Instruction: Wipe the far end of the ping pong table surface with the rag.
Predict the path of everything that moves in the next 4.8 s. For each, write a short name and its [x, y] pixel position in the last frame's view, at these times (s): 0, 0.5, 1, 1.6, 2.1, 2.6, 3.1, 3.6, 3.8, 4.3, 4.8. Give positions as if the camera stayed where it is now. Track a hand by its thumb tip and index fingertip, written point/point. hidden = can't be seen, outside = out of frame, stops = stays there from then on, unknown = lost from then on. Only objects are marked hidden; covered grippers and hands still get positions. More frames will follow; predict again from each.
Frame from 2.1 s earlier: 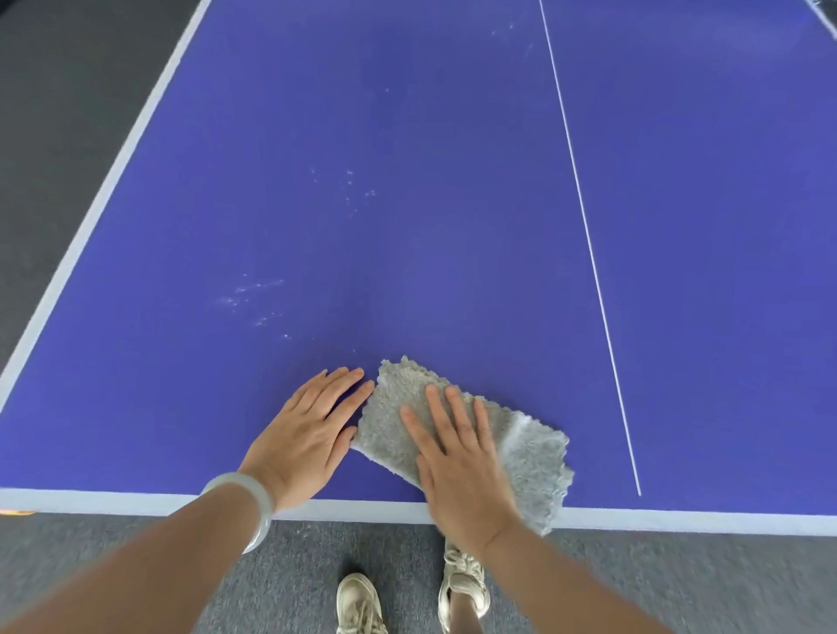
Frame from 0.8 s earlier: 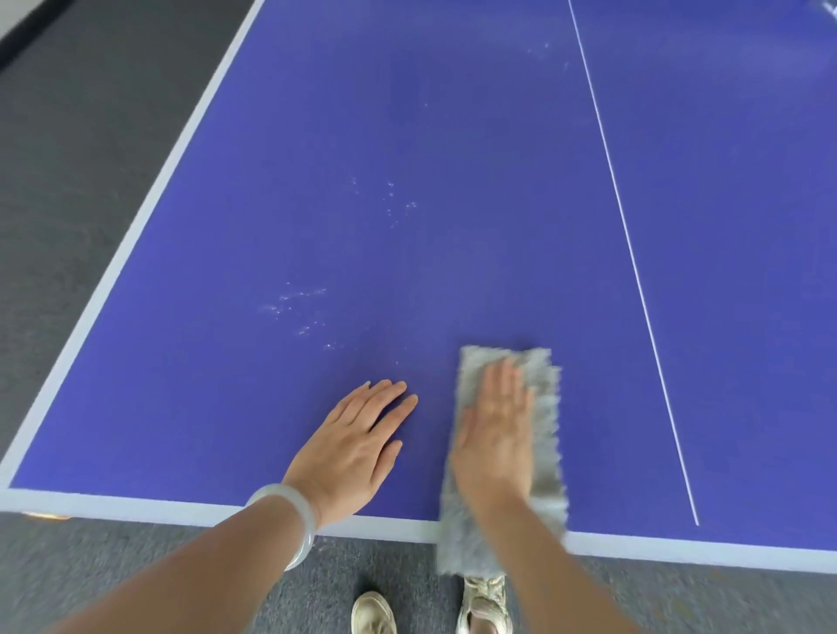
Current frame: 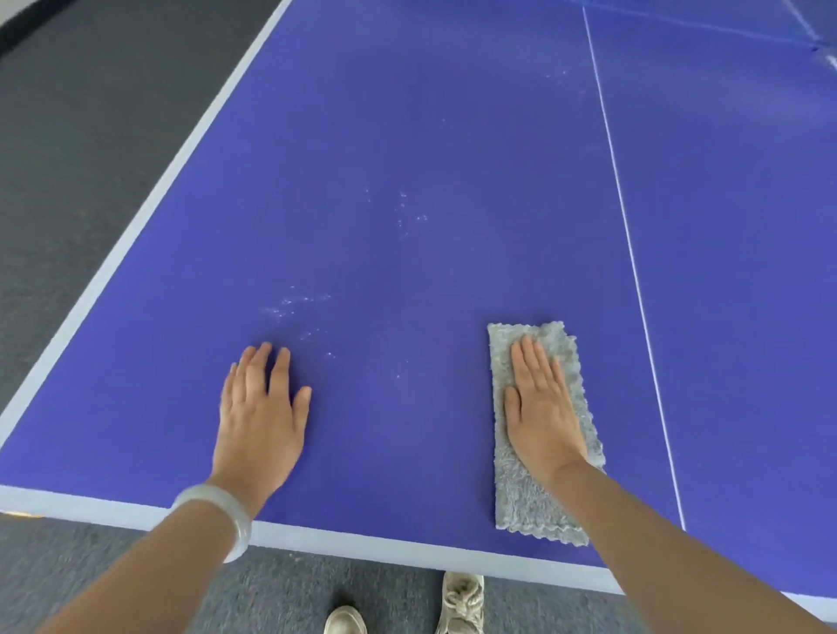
gray rag with scalloped edges: [543, 431] [614, 458] [486, 460] [436, 414] [448, 395] [435, 390] [382, 401] [380, 325] [311, 397] [236, 395] [230, 430]
left hand: [303, 391]/[281, 362] [307, 390]/[284, 359] [311, 391]/[287, 359] [303, 389]/[286, 357] [296, 385]/[284, 358] [293, 390]/[284, 354] [293, 394]/[286, 364] [219, 374]/[225, 346] [147, 352]/[143, 320] [138, 358]/[141, 322] [138, 357]/[142, 322]
right hand: [512, 384]/[519, 340] [585, 412]/[587, 370] [454, 415]/[473, 370] [412, 365]/[439, 325] [417, 352]/[423, 315] [406, 353]/[417, 316] [339, 384]/[348, 342] [356, 294]/[364, 262] [278, 374]/[297, 337] [201, 371]/[205, 326] [210, 390]/[242, 345]

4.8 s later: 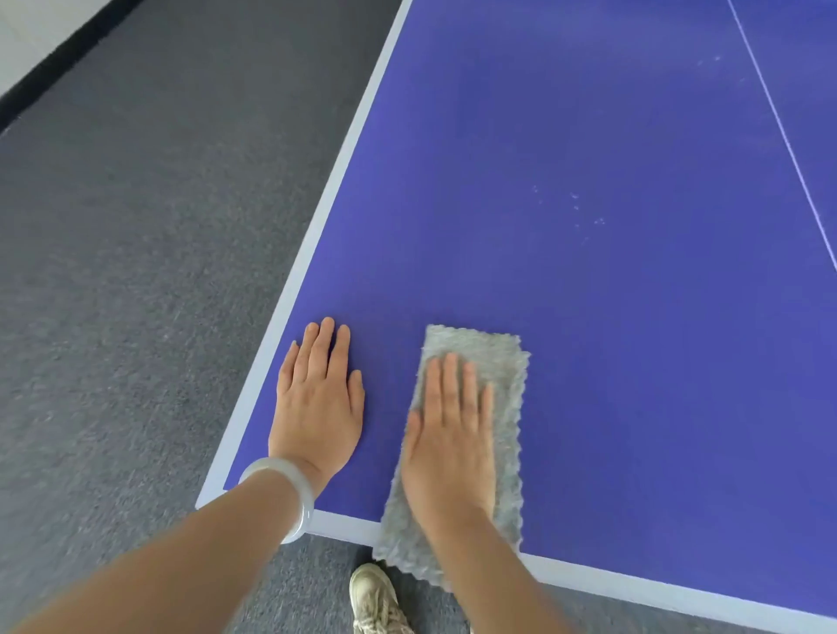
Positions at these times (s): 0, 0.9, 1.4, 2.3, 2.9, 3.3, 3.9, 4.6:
gray rag with scalloped edges: [460, 454] [412, 431] [343, 464] [287, 472] [290, 474] [285, 472] [418, 401] [419, 304]
left hand: [351, 370]/[337, 331] [355, 377]/[357, 334] [371, 445]/[354, 393] [298, 427]/[263, 401] [300, 427]/[266, 388] [266, 412]/[217, 388] [309, 337]/[307, 296] [310, 332]/[299, 285]
right hand: [429, 408]/[450, 361] [483, 340]/[484, 302] [439, 331]/[440, 297] [433, 333]/[430, 299] [436, 332]/[429, 300] [432, 331]/[424, 301] [442, 327]/[435, 290] [365, 302]/[364, 267]

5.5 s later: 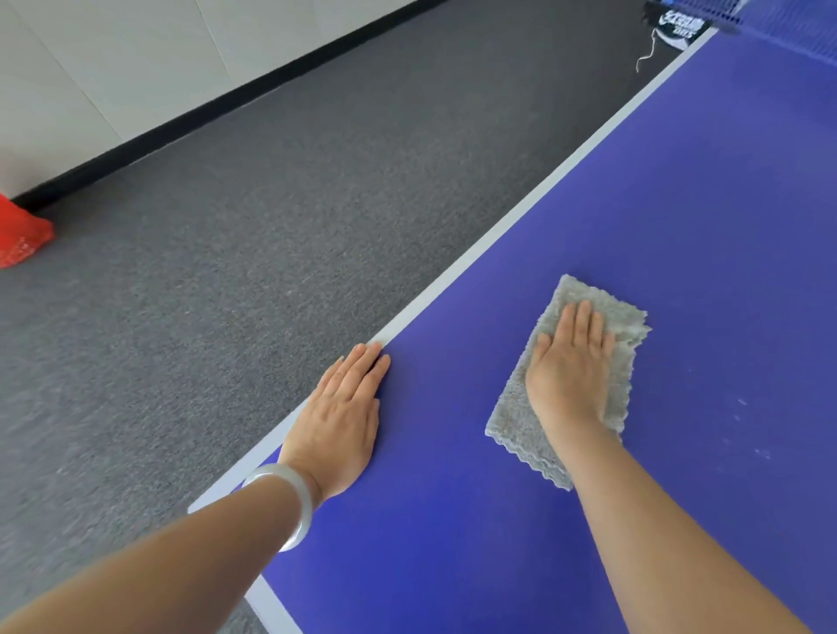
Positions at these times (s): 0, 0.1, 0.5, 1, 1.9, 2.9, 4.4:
gray rag with scalloped edges: [570, 382] [497, 391] [470, 335] [492, 354] [660, 526] [626, 505] outside
left hand: [371, 396]/[381, 356] [373, 395]/[382, 356] [372, 398]/[380, 358] [370, 395]/[376, 352] [565, 402]/[565, 359] [563, 405]/[558, 362] [754, 477]/[748, 431]
right hand: [550, 333]/[578, 303] [467, 350]/[482, 309] [441, 298]/[441, 264] [485, 321]/[487, 277] [643, 487]/[622, 434] [600, 463]/[602, 413] outside

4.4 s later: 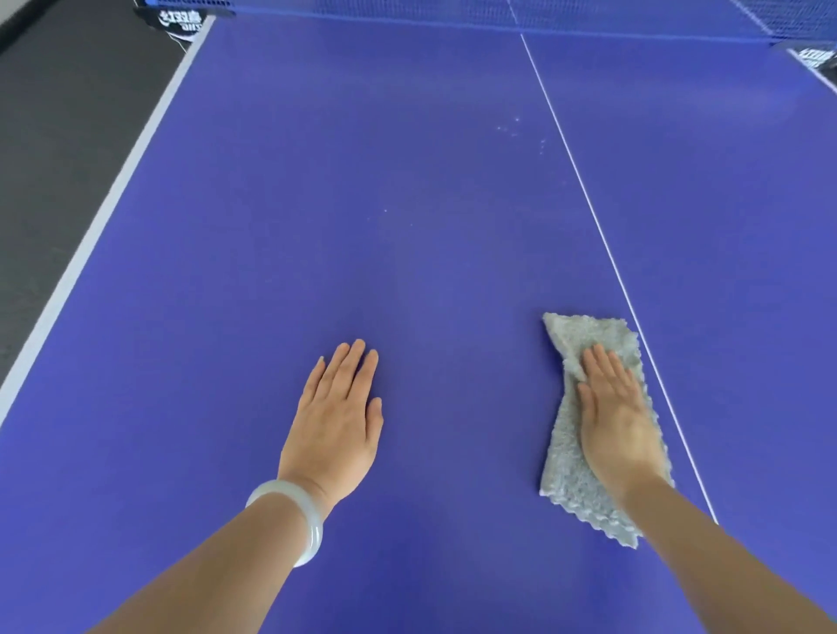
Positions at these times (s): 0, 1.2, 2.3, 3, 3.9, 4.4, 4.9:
gray rag with scalloped edges: [603, 422] [627, 388] [395, 494] [390, 498] [259, 438] [226, 448] [261, 433]
left hand: [371, 395]/[365, 354] [371, 391]/[365, 356] [350, 391]/[367, 354] [153, 389]/[181, 342] [137, 377]/[181, 348] [135, 378]/[177, 346] [224, 260]/[263, 241]
right hand: [587, 383]/[590, 350] [604, 349]/[599, 317] [391, 455]/[399, 399] [378, 451]/[384, 402] [270, 400]/[312, 372] [242, 421]/[295, 422] [280, 398]/[331, 399]

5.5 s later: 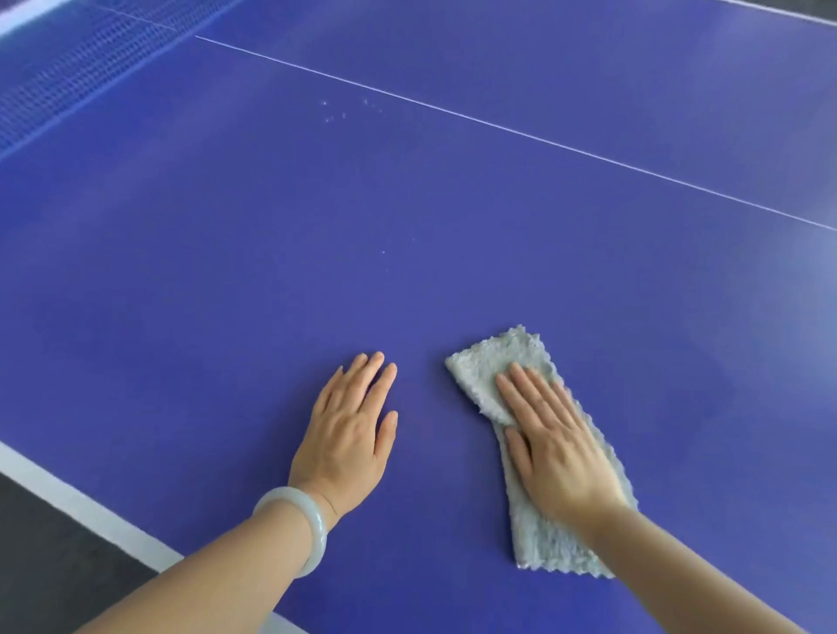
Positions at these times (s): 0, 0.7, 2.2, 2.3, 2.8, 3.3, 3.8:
gray rag with scalloped edges: [547, 451] [566, 373] [350, 375] [423, 375] [378, 273] [368, 287] [369, 237]
left hand: [389, 409]/[386, 368] [391, 411]/[386, 373] [284, 306]/[306, 282] [284, 307]/[305, 283] [285, 304]/[307, 284] [309, 200]/[310, 170] [313, 200]/[315, 182]
right hand: [511, 426]/[506, 379] [566, 343]/[588, 309] [352, 344]/[368, 305] [426, 341]/[441, 310] [370, 239]/[376, 213] [356, 266]/[358, 235] [363, 212]/[362, 180]

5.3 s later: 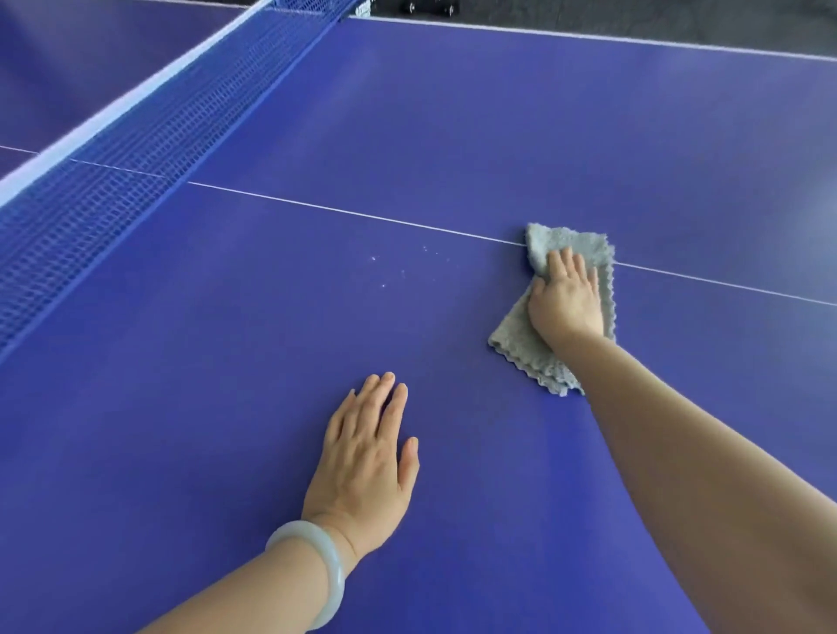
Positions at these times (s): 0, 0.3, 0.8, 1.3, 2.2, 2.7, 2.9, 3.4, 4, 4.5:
gray rag with scalloped edges: [562, 309] [485, 332] [394, 310] [468, 400] [573, 439] [531, 522] [528, 522] [607, 556] outside outside
left hand: [408, 435]/[397, 393] [410, 435]/[400, 392] [406, 435]/[396, 384] [403, 433]/[393, 385] [389, 427]/[391, 383] [352, 511]/[358, 463] [328, 553]/[335, 482] [321, 550]/[337, 485] [322, 551]/[335, 483] [318, 548]/[334, 497]
right hand: [546, 277]/[556, 250] [467, 309]/[448, 276] [367, 299]/[336, 282] [455, 385]/[427, 344] [564, 419]/[567, 375] [492, 489]/[513, 429] [494, 483]/[505, 427] [599, 524]/[605, 468] outside/[474, 560] outside/[545, 598]

